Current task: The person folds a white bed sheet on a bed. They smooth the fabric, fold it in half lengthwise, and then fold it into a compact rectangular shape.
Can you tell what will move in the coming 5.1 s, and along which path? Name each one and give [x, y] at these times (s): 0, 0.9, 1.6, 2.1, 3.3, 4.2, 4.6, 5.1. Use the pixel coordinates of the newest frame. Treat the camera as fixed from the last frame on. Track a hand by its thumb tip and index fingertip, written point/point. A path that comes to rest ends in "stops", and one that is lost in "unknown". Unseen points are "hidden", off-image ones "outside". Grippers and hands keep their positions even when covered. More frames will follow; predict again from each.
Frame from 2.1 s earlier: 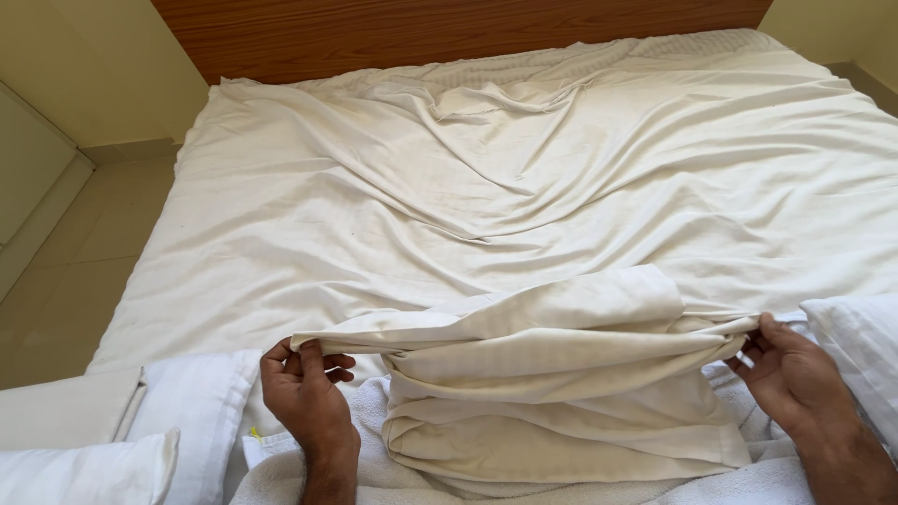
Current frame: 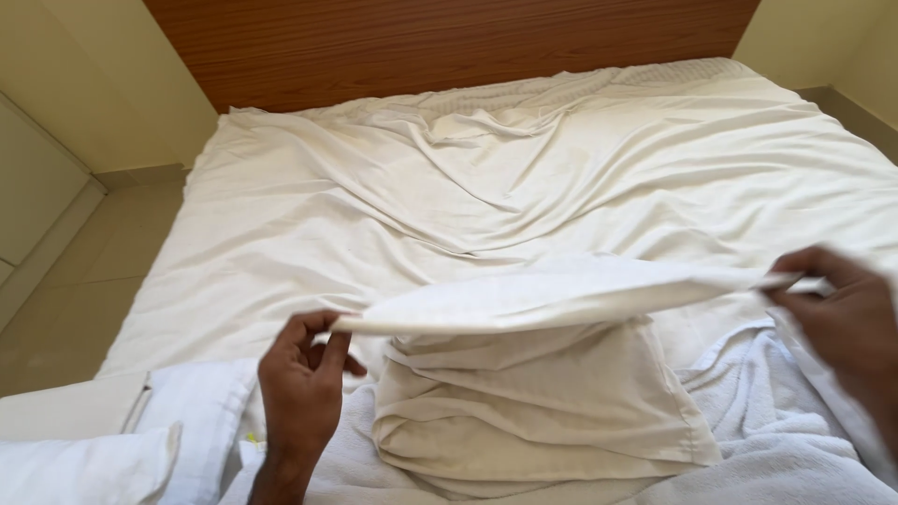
white striped pillowcase-like sheet: [540, 358] [548, 374] [533, 367] [540, 361] stops
left hand: [341, 326]/[340, 313] [410, 416]/[416, 407] [522, 439]/[521, 415] [531, 436]/[523, 408] [522, 422]/[523, 427] [540, 440]/[542, 455] [537, 443]/[536, 453] [507, 414]/[503, 400]
right hand: [768, 285]/[775, 266] [727, 372]/[720, 364] [581, 435]/[581, 402] [571, 440]/[570, 427] [542, 432]/[537, 440] [554, 444]/[551, 454] [548, 453]/[544, 435] [614, 436]/[594, 423]

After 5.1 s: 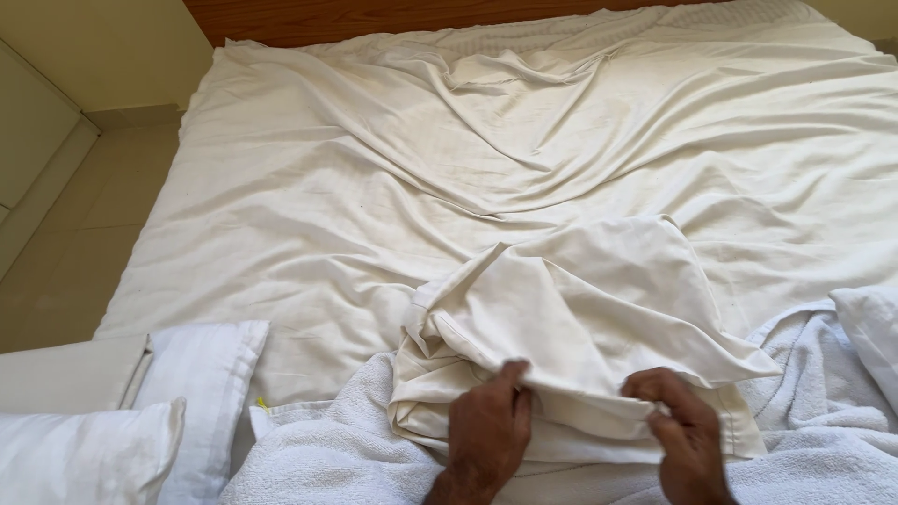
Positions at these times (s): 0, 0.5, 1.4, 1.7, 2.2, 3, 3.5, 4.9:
white striped pillowcase-like sheet: [572, 337] [590, 344] [605, 338] [578, 339] [559, 348] [595, 339] [576, 346] outside
left hand: [535, 390]/[531, 374] [460, 353]/[436, 323] [457, 353]/[424, 314] [541, 365]/[572, 406] [508, 376]/[466, 365] [423, 339]/[435, 326] [356, 343]/[343, 306] outside
right hand: [651, 419]/[629, 404] [787, 374]/[770, 372] [838, 315]/[824, 315] [572, 421]/[560, 405] [743, 364]/[753, 366] [853, 332]/[851, 335] [868, 359]/[841, 345] outside

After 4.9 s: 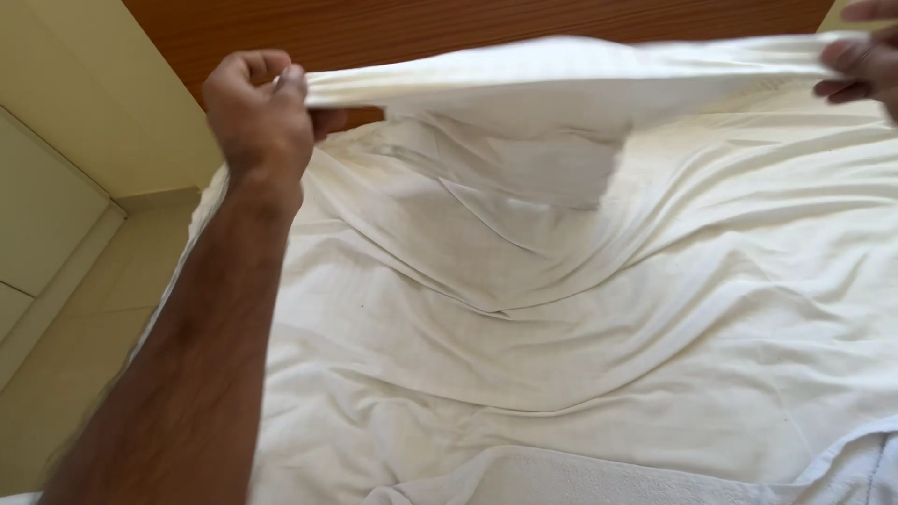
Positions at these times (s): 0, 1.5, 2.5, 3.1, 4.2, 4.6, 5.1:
white striped pillowcase-like sheet: [526, 109] [548, 319] [542, 350] [546, 353] [549, 353] [542, 340] [561, 179]
left hand: [295, 73]/[281, 62] [382, 485]/[386, 464] [392, 502]/[376, 487] [412, 455]/[380, 433] outside/[376, 496] [401, 413]/[375, 393] [328, 203]/[323, 176]
right hand: [820, 68]/[855, 22] [824, 439]/[827, 433] [792, 476]/[809, 479] [762, 456]/[795, 447] [786, 482]/[813, 475] [759, 402]/[764, 384] [871, 162]/[882, 128]

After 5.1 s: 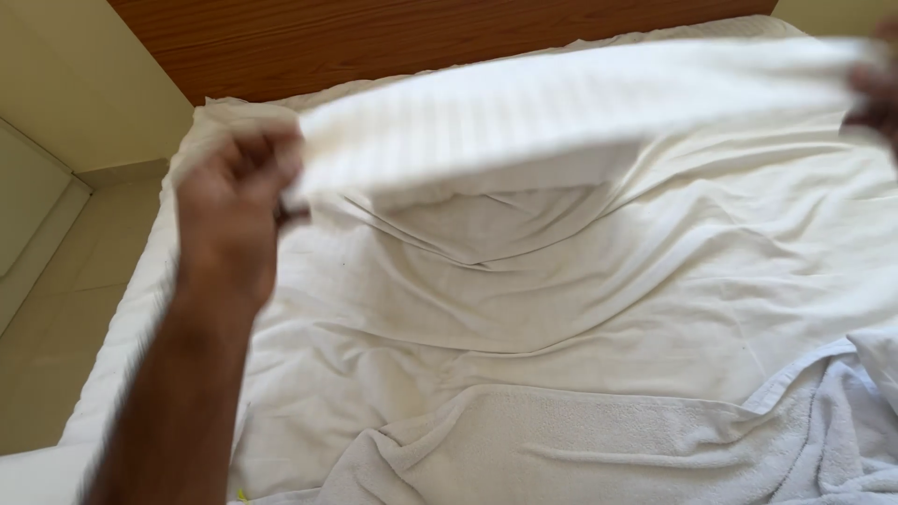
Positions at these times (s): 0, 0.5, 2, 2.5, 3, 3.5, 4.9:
white striped pillowcase-like sheet: [533, 126] [523, 283] [527, 310] [530, 317] [531, 314] [531, 319] [523, 311]
left hand: [294, 151]/[286, 122] [385, 419]/[387, 405] [483, 429]/[448, 380] [446, 421]/[392, 391] [556, 464]/[530, 406] [519, 470]/[458, 418] [446, 386]/[405, 352]
right hand: [834, 104]/[847, 70] [756, 351]/[766, 326] [613, 405]/[634, 353] [664, 391]/[702, 354] [559, 466]/[555, 406] [600, 449]/[627, 389] [645, 370]/[672, 326]

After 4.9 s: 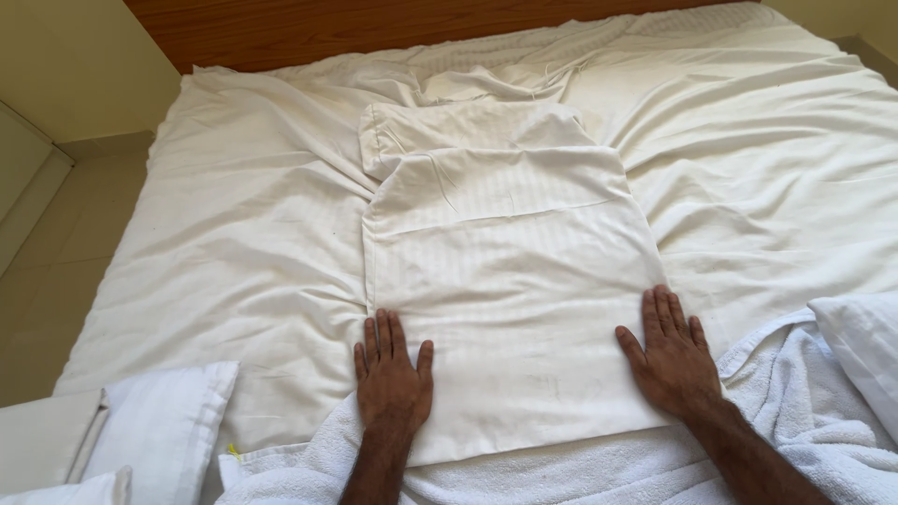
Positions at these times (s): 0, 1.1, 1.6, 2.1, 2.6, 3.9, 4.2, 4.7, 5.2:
white striped pillowcase-like sheet: [508, 274] [515, 275] [512, 275] [520, 274] [523, 293] [512, 293] stops
left hand: [431, 343]/[392, 310] [453, 379]/[400, 346] [381, 363]/[348, 350] [360, 352]/[349, 361] [363, 442]/[348, 429] [417, 340]/[387, 301] [442, 343]/[410, 308] [500, 341]/[480, 294] [426, 326]/[388, 294]
right hand: [621, 331]/[649, 290] [610, 383]/[654, 335] [676, 340]/[704, 323] [718, 327]/[725, 333] [733, 401]/[747, 397] [629, 332]/[659, 291] [611, 331]/[640, 289] [557, 355]/[565, 302] [613, 326]/[637, 285]

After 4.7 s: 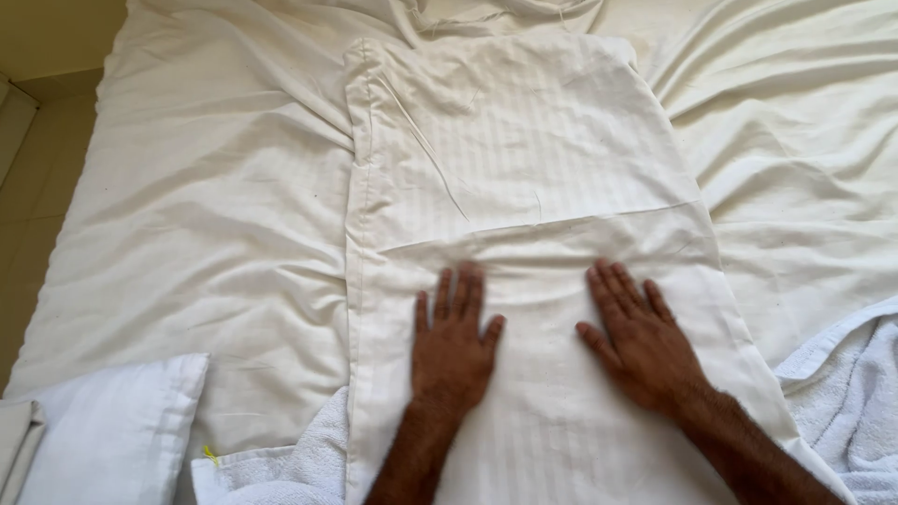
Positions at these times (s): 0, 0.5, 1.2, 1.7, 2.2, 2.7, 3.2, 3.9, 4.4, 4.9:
white striped pillowcase-like sheet: [530, 260] [524, 258] [518, 258] [527, 252] [521, 258] [519, 252] [519, 255] [542, 267] [531, 320] [528, 343]
left hand: [512, 320]/[489, 267] [427, 300]/[385, 264] [450, 343]/[411, 293] [416, 350]/[361, 322] [487, 389]/[447, 345] [419, 359]/[357, 339] [388, 411]/[346, 385] [380, 443]/[366, 426] outside [404, 491]/[382, 447]
right hand: [576, 333]/[586, 274] [641, 301]/[670, 254] [605, 362]/[623, 305] [651, 342]/[693, 299] [594, 393]/[603, 330] [650, 349]/[691, 307] [706, 375]/[739, 353] [809, 386]/[783, 363] [871, 482]/[829, 446] unknown

